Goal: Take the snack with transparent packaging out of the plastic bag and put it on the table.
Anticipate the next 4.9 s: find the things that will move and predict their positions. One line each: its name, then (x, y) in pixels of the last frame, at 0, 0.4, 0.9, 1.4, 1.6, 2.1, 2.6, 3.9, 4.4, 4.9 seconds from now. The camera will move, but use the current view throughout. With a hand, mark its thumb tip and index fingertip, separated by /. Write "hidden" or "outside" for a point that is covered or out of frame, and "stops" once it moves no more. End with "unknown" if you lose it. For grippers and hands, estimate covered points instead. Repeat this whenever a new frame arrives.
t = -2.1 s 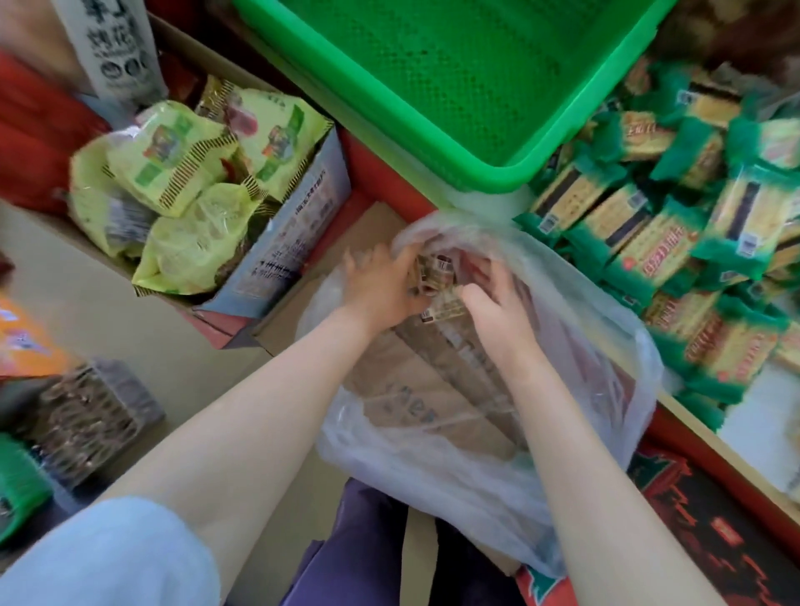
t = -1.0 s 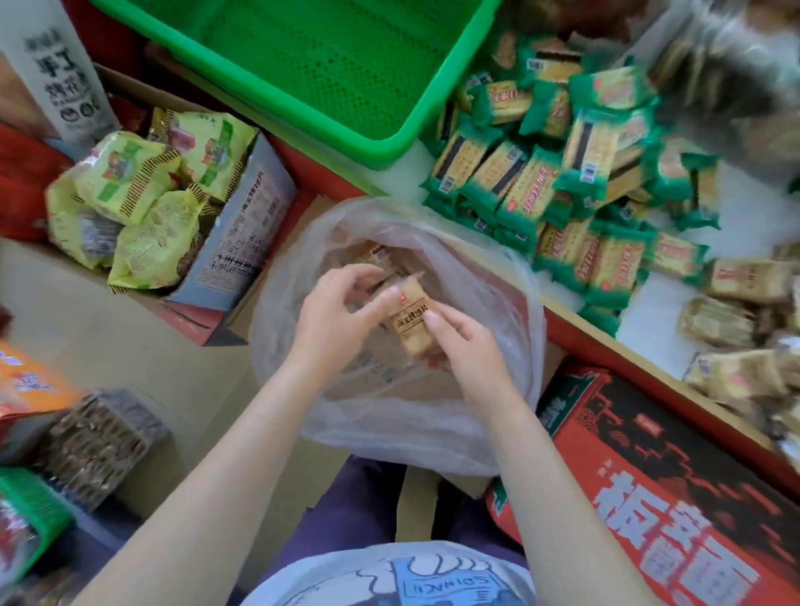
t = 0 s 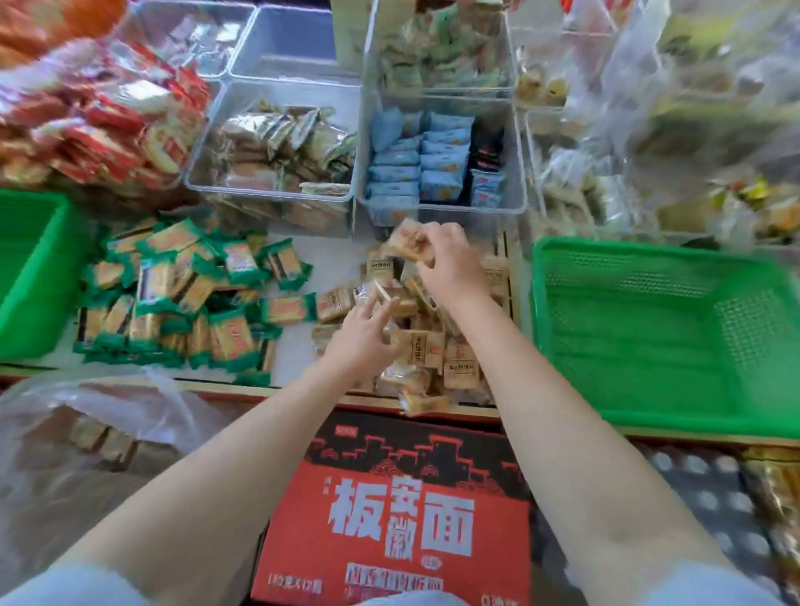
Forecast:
clear-wrapped tan snack: (118, 447) (118, 447) (118, 447) (137, 436) (141, 429) (115, 451) (168, 440) hidden hidden hidden
clear-wrapped tan snack: (88, 434) (88, 434) (88, 434) (88, 434) (88, 434) (88, 434) (88, 434) (88, 434) (101, 432) (76, 451)
translucent plastic bag: (100, 469) (100, 469) (100, 469) (125, 466) (121, 466) (97, 478) outside outside (71, 482) (106, 480)
left hand: (399, 341)/(395, 293) (386, 339)/(380, 287) (106, 491)/(100, 473) (63, 515)/(62, 481) (61, 508)/(61, 482) (47, 504)/(47, 491) (105, 445)/(127, 424) (80, 489)/(66, 472) (53, 484)/(40, 462) (27, 486)/(21, 467)
right hand: (424, 260)/(422, 236) (411, 284)/(410, 252) (141, 467)/(157, 473) (93, 445)/(139, 440) (92, 444)/(163, 438) (57, 467)/(104, 453) (155, 422)/(137, 435) (113, 455)/(123, 461) (94, 436)/(133, 409) (76, 448)/(108, 439)

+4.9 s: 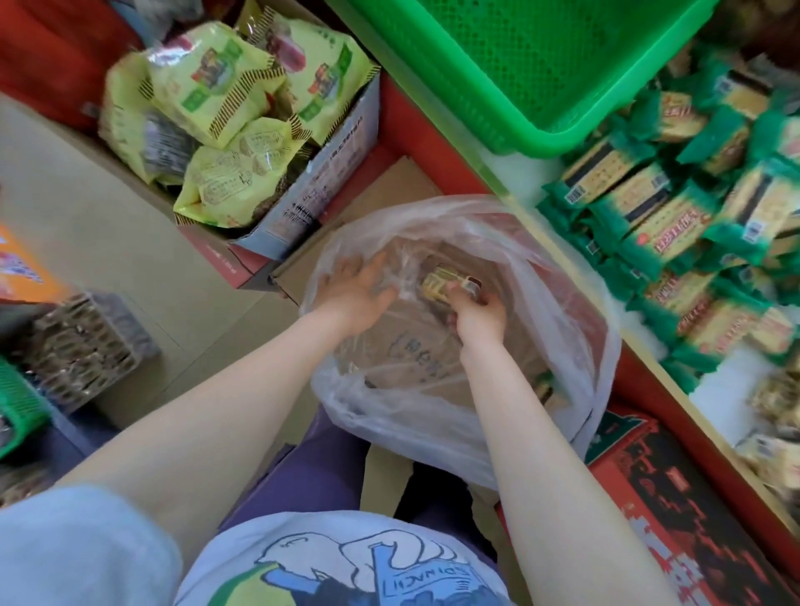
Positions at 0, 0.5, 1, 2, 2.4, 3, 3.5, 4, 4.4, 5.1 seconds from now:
clear-wrapped tan snack: (450, 287) (640, 420) outside hidden hidden hidden hidden hidden hidden hidden
translucent plastic bag: (460, 340) (444, 335) (444, 335) (449, 328) (459, 329) (465, 322) (463, 317) (473, 354) stops
green cracker packet: (545, 389) (545, 389) (545, 389) (545, 389) (550, 386) (527, 367) (519, 364) (662, 448) outside (787, 329)
left hand: (392, 284)/(379, 248) (652, 416)/(631, 389) (732, 461)/(720, 397) (504, 426)/(475, 398) (561, 399)/(551, 378) (535, 378)/(522, 358) (530, 388)/(509, 353) (689, 470)/(661, 448) outside (678, 443)/(691, 386)
right hand: (450, 283)/(466, 290) (657, 462)/(692, 414) outside (540, 409)/(574, 423) (557, 419)/(557, 408) (568, 388)/(560, 396) (559, 387)/(553, 395) (703, 487)/(738, 455) outside (793, 351)/(782, 335)

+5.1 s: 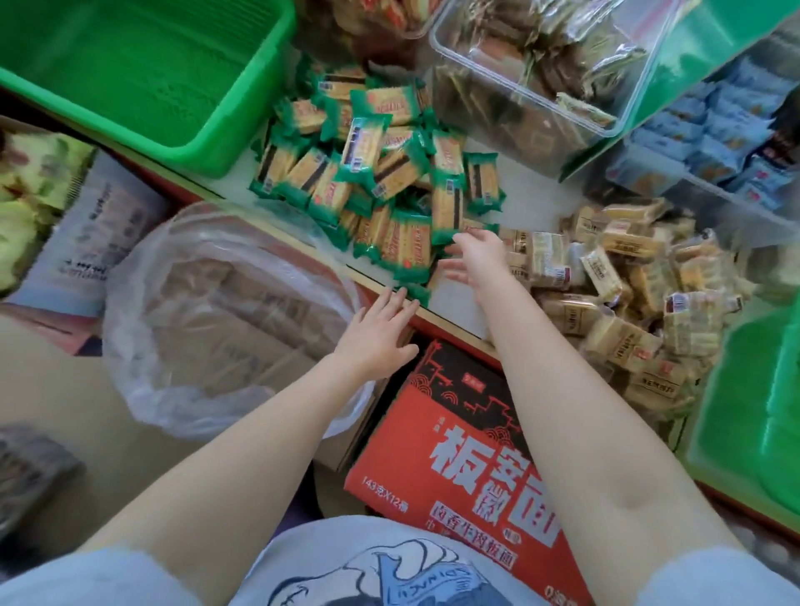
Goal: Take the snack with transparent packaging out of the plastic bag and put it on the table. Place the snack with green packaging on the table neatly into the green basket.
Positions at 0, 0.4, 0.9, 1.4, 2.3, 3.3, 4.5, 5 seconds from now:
translucent plastic bag: (238, 320) (238, 320) (238, 320) (202, 348) (258, 320) stops
green cracker packet: (362, 147) (362, 147) (362, 147) (362, 147) (344, 137) (186, 93) (82, 60) (63, 55)
green cracker packet: hidden hidden hidden hidden (245, 149) hidden (124, 66) (97, 53)
left hand: (416, 342)/(416, 295) (417, 338)/(416, 296) (255, 337)/(265, 329) outside/(5, 241) (188, 152)/(205, 124) (183, 81)/(211, 106) (110, 31)/(171, 88) (99, 40)/(146, 85)
right hand: (457, 240)/(464, 234) (445, 264)/(450, 234) (376, 348)/(379, 337) (71, 329)/(118, 294) (327, 156)/(374, 164) (205, 90)/(234, 107) (262, 124)/(266, 137) (274, 172)/(292, 177)

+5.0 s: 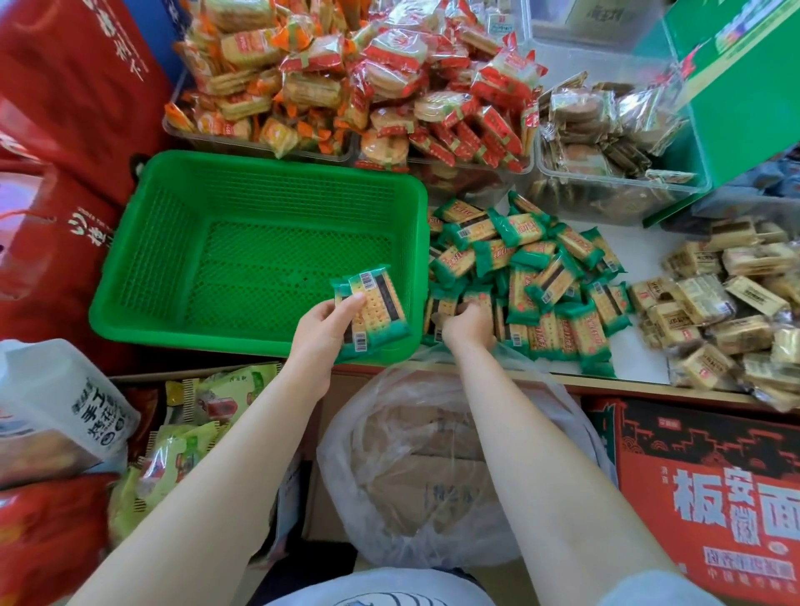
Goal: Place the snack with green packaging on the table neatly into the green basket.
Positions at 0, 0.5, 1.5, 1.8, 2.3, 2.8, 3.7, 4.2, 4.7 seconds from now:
translucent plastic bag: (456, 460) (456, 460) (456, 460) (456, 460) (456, 460) (456, 460) (456, 460) (441, 470) (470, 480)
green cracker packet: (356, 319) (365, 316) (179, 257) (218, 237) (193, 239) (180, 232) stops
green cracker packet: (379, 304) (394, 302) (193, 253) (231, 233) (210, 236) (194, 229) stops
green cracker packet: (476, 304) (479, 280) (216, 248) (253, 230) (244, 233) (234, 227) (222, 231) stops
left hand: (366, 290)/(368, 301) (380, 286)/(382, 294) (168, 235)/(206, 234) (161, 254)/(147, 241) (128, 283)/(120, 246) (135, 269)/(119, 245) (205, 293)/(189, 273) (466, 394)/(462, 362) (506, 372)/(489, 338)
right hand: (449, 318)/(459, 315) (488, 267)/(486, 273) (180, 239)/(209, 237) (183, 227)/(250, 248) (211, 239)/(271, 227) (202, 244)/(246, 234) (278, 262)/(268, 259) (474, 388)/(480, 397) (590, 342)/(615, 332)

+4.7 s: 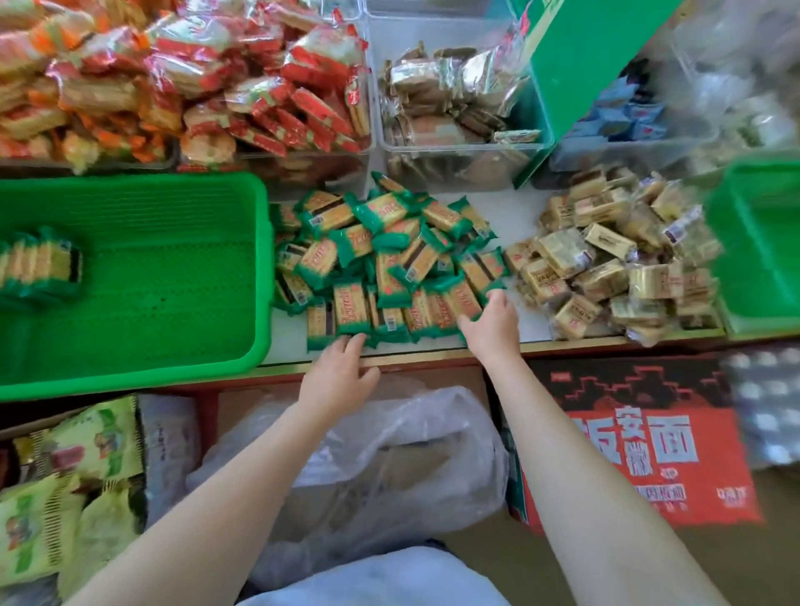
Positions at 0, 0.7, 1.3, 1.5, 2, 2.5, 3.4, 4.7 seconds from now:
green cracker packet: (461, 300) (361, 333) (375, 350) (402, 351) (370, 352) (396, 345) (333, 344) (89, 302)
green cracker packet: (439, 309) (443, 305) (443, 326) (390, 342) (360, 346) (396, 343) (342, 339) (114, 297)
green cracker packet: hidden hidden hidden (445, 311) (438, 309) (410, 324) (344, 330) (116, 297)
green cracker packet: hidden hidden (473, 314) (473, 314) (473, 314) (473, 314) (405, 312) (126, 296)
left hand: (376, 361)/(361, 329) (373, 332)/(368, 329) (392, 329)/(378, 336) (411, 336)/(408, 340) (380, 337)/(375, 336) (402, 311)/(413, 323) (350, 318)/(341, 317) outside
right hand: (461, 315)/(486, 300) (435, 315)/(439, 311) (454, 335)/(450, 342) (439, 338)/(432, 346) (432, 311)/(452, 309) (433, 309)/(430, 320) (402, 289)/(395, 307) (20, 293)/(145, 289)

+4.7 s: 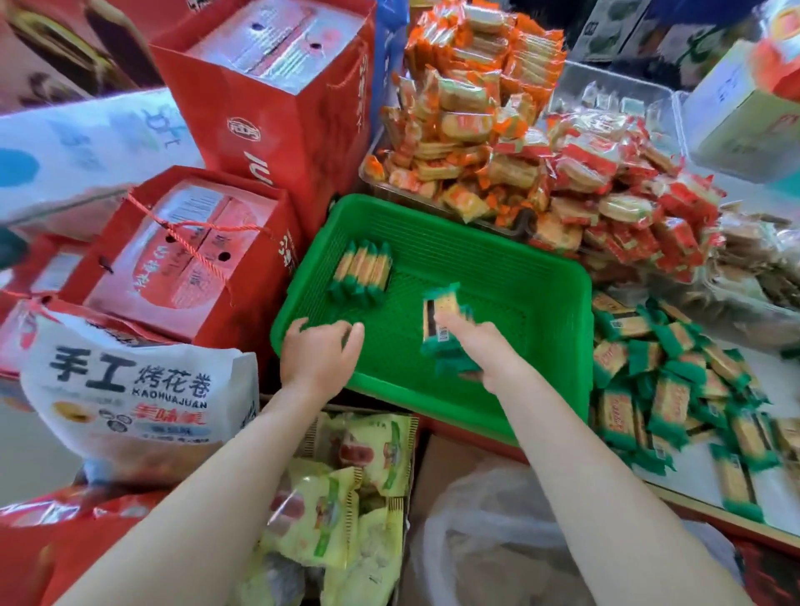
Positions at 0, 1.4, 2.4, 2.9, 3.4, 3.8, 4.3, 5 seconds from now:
green cracker packet: (440, 327) (385, 276) stops
green cracker packet: (446, 327) (396, 279) stops
green cracker packet: (452, 329) (408, 282) stops
green cracker packet: (459, 331) (420, 287) stops
green cracker packet: hidden hidden (635, 422) (602, 438) (624, 447) (583, 446) (587, 448) (632, 412)
green cracker packet: (671, 404) (671, 404) (671, 404) (667, 401) (628, 439) (579, 438) (584, 440) (637, 409)
green cracker packet: hidden hidden hidden (665, 435) (665, 435) (640, 424) (646, 429) (647, 410)
left hand: (354, 320)/(345, 352) (478, 382)/(454, 384) (644, 429)/(610, 407) (619, 430)/(599, 429) (650, 432)/(621, 436) (608, 434)/(583, 434) (611, 435)/(589, 435) (670, 377)/(632, 356)
right hand: (426, 308)/(457, 326) (592, 370)/(596, 354) (640, 436)/(641, 434) (672, 413)/(675, 420) (691, 439)/(674, 450) (641, 422)/(659, 437) (651, 421)/(657, 431) (660, 394)/(643, 366)

